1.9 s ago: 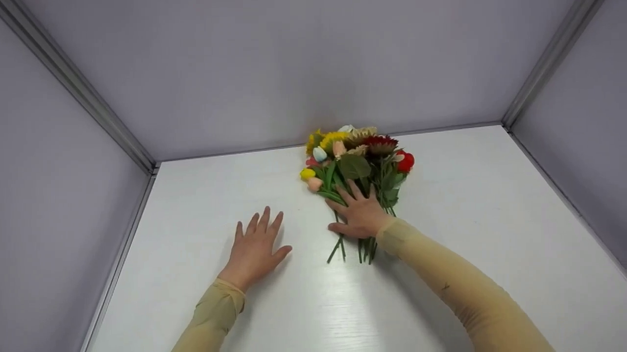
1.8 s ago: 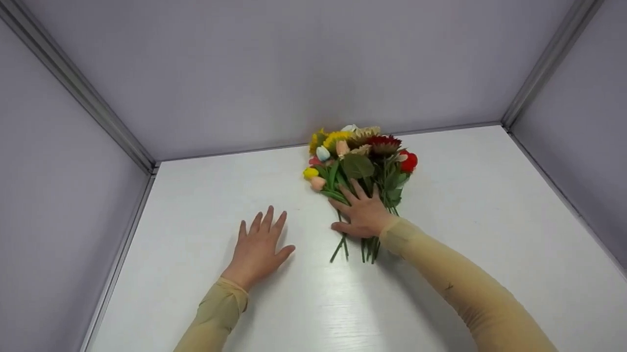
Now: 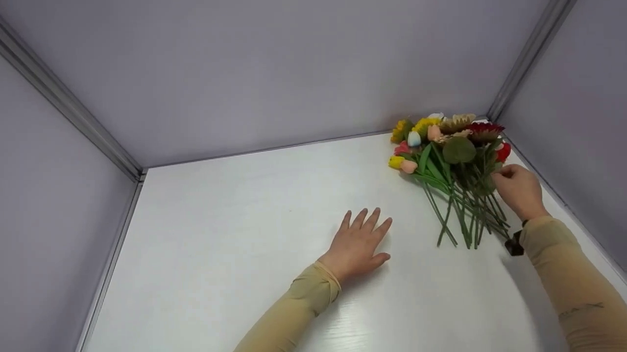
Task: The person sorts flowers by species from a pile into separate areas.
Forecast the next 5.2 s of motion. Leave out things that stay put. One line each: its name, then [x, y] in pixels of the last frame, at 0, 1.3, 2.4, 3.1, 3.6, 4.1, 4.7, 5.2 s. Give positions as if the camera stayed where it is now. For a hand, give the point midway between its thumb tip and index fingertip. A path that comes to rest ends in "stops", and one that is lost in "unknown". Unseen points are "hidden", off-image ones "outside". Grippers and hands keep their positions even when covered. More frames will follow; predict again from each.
dark red sunflower: hidden [452, 146] [338, 170] [334, 174] [256, 179] [176, 205] [188, 203] [188, 201]

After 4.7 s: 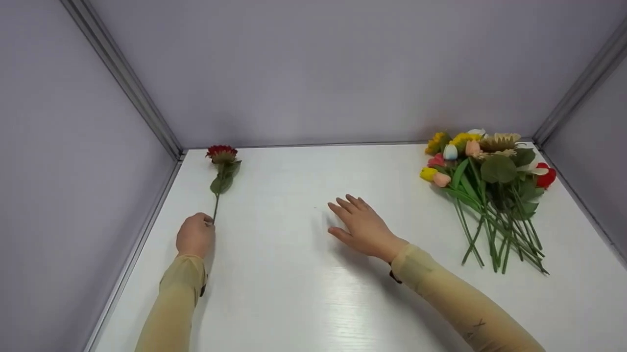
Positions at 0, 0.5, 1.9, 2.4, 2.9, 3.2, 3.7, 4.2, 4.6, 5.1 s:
peach tulip: [477, 204] [477, 204] [477, 204] [476, 205] [472, 204] [430, 199] [360, 199] [350, 199] [351, 200] [312, 193]
left hand: [214, 221] [256, 200] [413, 257] unknown
right hand: [331, 215] [354, 206] [495, 226] [512, 241] [491, 233] [439, 225] [371, 231] [357, 247] [355, 247] [348, 233]

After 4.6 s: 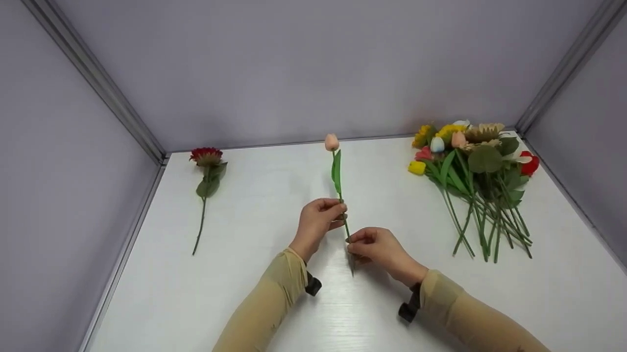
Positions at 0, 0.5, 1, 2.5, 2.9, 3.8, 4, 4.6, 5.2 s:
peach tulip: [341, 198] [301, 193] [267, 195] stops
white and blue tulip: [446, 192] [446, 192] [446, 192] [446, 192] [446, 192] [446, 191] [441, 193] [384, 188] [359, 189]
left hand: [344, 202] [305, 197] [269, 199] [281, 184] [346, 206] [409, 255] [401, 246] [377, 230] [363, 231]
right hand: [348, 244] [340, 231] [329, 224] [380, 209] [440, 189] [443, 199] [437, 195] [381, 190] [357, 192]

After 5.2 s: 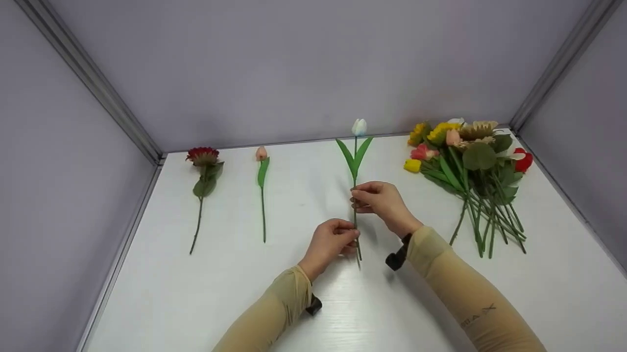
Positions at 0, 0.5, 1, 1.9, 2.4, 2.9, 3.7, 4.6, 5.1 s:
white and blue tulip: [355, 187] [335, 192] [272, 188] stops
peach tulip with two leaves: [466, 183] [466, 183] [466, 183] [466, 183] [466, 183] [466, 183] [468, 183] [435, 182] [384, 176]
left hand: [358, 228] [334, 223] [276, 212] [272, 213] [316, 207] [390, 230] [430, 257] [404, 240] [375, 225]
right hand: [353, 190] [345, 192] [336, 202] [334, 212] [386, 191] [445, 180] [466, 197] [431, 188] [380, 181]

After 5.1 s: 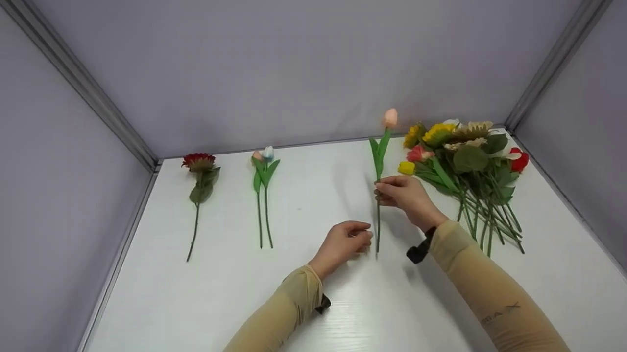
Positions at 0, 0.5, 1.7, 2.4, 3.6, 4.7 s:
peach tulip with two leaves: [379, 180] [355, 182] [310, 185] [262, 198] stops
left hand: [372, 228] [357, 230] [308, 222] [257, 223] [321, 211] [432, 261]
right hand: [377, 183] [353, 187] [326, 195] [295, 212] [382, 189] [481, 195]

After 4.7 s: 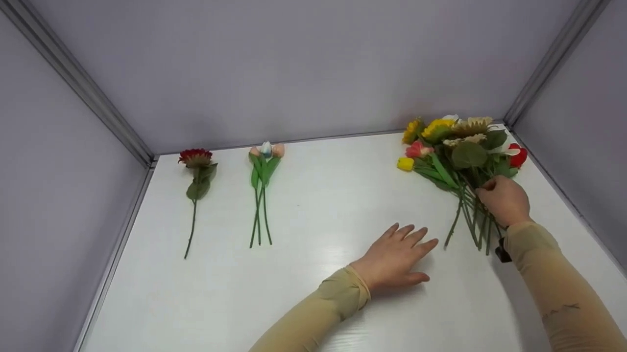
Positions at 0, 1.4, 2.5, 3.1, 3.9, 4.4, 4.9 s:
cream sunflower: [472, 165] [447, 160] [349, 174] [348, 176] [213, 176] [199, 189] [197, 189]
left hand: [431, 257] [411, 239] [349, 226] [346, 224] [211, 213] [193, 222] [192, 216]
right hand: [479, 191] [443, 181] [345, 193] [344, 191] [283, 205] [267, 216] unknown

